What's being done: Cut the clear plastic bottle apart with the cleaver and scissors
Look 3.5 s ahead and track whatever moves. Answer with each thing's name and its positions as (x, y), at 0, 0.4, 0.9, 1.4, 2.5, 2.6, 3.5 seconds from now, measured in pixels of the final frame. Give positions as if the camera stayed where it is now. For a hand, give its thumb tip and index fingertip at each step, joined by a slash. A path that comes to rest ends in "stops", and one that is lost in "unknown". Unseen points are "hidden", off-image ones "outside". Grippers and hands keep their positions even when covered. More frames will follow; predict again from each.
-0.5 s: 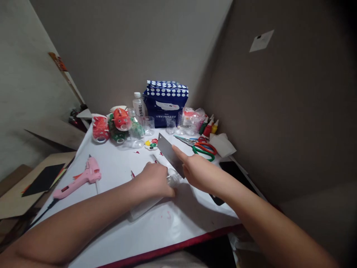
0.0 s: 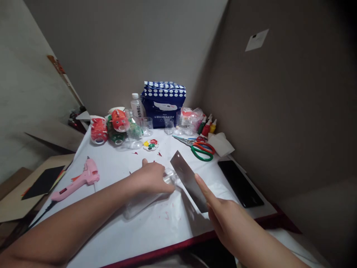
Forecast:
steel cleaver: (189, 181) (169, 153) (185, 173) (180, 169) (171, 155) (173, 156) (187, 176)
right hand: (218, 213)/(199, 175) (186, 172)/(173, 146) (211, 201)/(190, 167) (211, 206)/(184, 169) (193, 178)/(176, 150) (195, 182)/(179, 153) (213, 203)/(195, 170)

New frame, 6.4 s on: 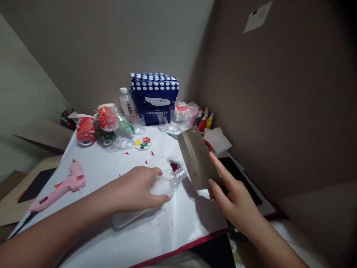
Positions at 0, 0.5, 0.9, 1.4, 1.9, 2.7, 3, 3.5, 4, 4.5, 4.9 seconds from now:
steel cleaver: (197, 158) (191, 165) (186, 170) (184, 174) (183, 172) (180, 173) (181, 174) (171, 161) (184, 178) (167, 159) (174, 162)
right hand: (212, 181)/(211, 155) (211, 191)/(206, 163) (206, 198)/(198, 167) (209, 207)/(195, 171) (208, 204)/(194, 169) (215, 213)/(187, 172) (213, 209)/(189, 170) (194, 185)/(176, 153) (216, 215)/(190, 173) (187, 181)/(170, 153) (196, 189)/(183, 157)

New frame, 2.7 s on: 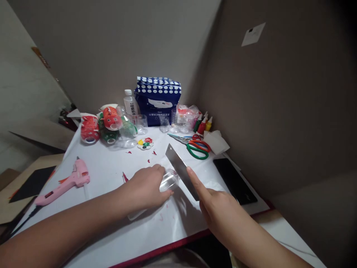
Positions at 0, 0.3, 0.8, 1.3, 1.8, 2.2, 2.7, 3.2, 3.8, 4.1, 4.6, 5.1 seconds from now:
steel cleaver: (182, 171) (183, 172) (173, 159) (185, 175) (170, 157) (177, 161) (181, 170) (171, 156) (188, 179) (171, 158) (187, 179) (173, 160)
left hand: (172, 190)/(165, 179) (171, 190)/(163, 183) (167, 192)/(161, 183) (167, 191)/(160, 183) (170, 190)/(162, 179) (175, 189)/(163, 181) (170, 189)/(162, 179) (171, 186)/(162, 176) (171, 187)/(158, 182) stops
right hand: (215, 208)/(190, 170) (213, 205)/(191, 168) (196, 182)/(179, 152) (216, 210)/(192, 171) (189, 178)/(174, 151) (197, 186)/(185, 156) (206, 197)/(186, 163) (189, 177)/(176, 149) (219, 217)/(194, 174) (192, 180)/(175, 152) (215, 212)/(193, 173) (196, 187)/(178, 155)

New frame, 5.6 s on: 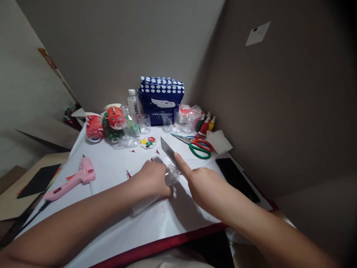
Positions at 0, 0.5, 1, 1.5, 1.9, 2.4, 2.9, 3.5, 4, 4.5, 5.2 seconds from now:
steel cleaver: (173, 158) (186, 175) (170, 154) (174, 157) (185, 172) (172, 152) (175, 159) (185, 170) (187, 171) (175, 154) (175, 154)
right hand: (201, 185)/(179, 153) (217, 214)/(192, 172) (193, 185)/(174, 154) (200, 185)/(178, 153) (214, 209)/(190, 170) (192, 178)/(177, 150) (202, 188)/(181, 155) (214, 203)/(190, 165) (211, 200)/(194, 166) (192, 177)/(179, 149) (194, 178)/(180, 149)

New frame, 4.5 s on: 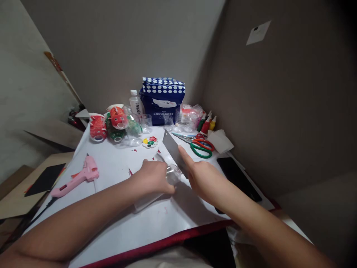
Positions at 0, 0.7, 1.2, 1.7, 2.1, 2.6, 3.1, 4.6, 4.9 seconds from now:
steel cleaver: (176, 153) (176, 152) (179, 159) (192, 178) (173, 151) (178, 158) (186, 172) (186, 170) (173, 151)
right hand: (193, 176)/(180, 147) (194, 176)/(181, 148) (202, 187)/(185, 156) (221, 213)/(198, 172) (197, 180)/(179, 149) (203, 186)/(182, 153) (214, 210)/(190, 169) (213, 206)/(190, 167) (195, 179)/(179, 149)

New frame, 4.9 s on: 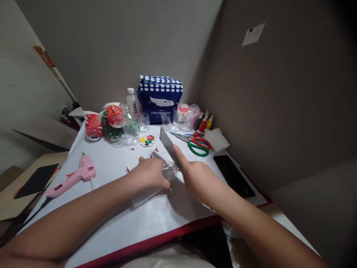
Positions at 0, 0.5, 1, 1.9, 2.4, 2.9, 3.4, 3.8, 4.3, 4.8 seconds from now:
steel cleaver: (171, 149) (172, 152) (187, 174) (170, 149) (182, 167) (181, 166) (168, 148) (193, 129) (192, 131) (186, 134)
clear empty plastic bottle: (153, 185) (155, 186) (153, 187) (155, 187) (153, 187) (152, 185) (151, 185) (151, 179) (162, 172) (163, 172)
left hand: (170, 184)/(162, 175) (171, 186)/(162, 175) (170, 188)/(164, 178) (170, 189)/(163, 177) (170, 188)/(163, 176) (169, 186)/(162, 175) (169, 185)/(162, 175) (167, 177)/(157, 171) (175, 178)/(162, 170) (173, 180)/(161, 170)
right hand: (193, 177)/(177, 147) (195, 179)/(178, 150) (214, 206)/(191, 168) (191, 174)/(174, 144) (210, 203)/(186, 164) (205, 197)/(186, 162) (189, 171)/(174, 145) (203, 148)/(201, 128) (187, 159)/(186, 149) (186, 166)/(183, 154)

